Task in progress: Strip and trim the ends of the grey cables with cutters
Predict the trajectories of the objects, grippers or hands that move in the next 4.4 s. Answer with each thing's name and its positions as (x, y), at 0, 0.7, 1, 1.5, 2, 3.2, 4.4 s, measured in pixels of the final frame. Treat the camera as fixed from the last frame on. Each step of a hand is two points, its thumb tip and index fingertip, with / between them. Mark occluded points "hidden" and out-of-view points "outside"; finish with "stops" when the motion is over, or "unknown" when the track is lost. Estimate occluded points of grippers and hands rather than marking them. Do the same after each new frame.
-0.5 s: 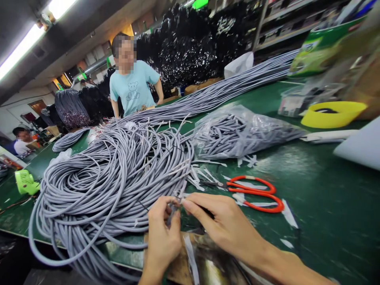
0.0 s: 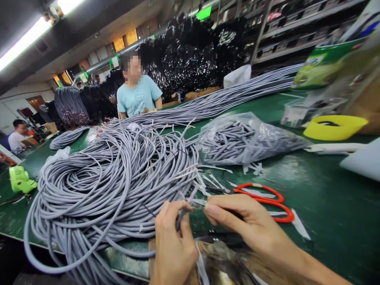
grey cable with stripped end: (182, 214) (180, 217) (186, 212) (182, 211) (194, 214) (202, 214) (193, 219)
left hand: (182, 217)/(192, 210) (180, 219)/(167, 208) (191, 218)/(186, 211) (185, 211)/(189, 210) (192, 217)/(200, 213) (192, 216)/(192, 206) (195, 222)/(176, 222)
right hand: (199, 203)/(223, 227) (183, 214)/(185, 214) (185, 206)/(193, 220) (192, 193)/(193, 200) (336, 157)/(301, 165) (230, 209)/(214, 207) (199, 212)/(190, 192)

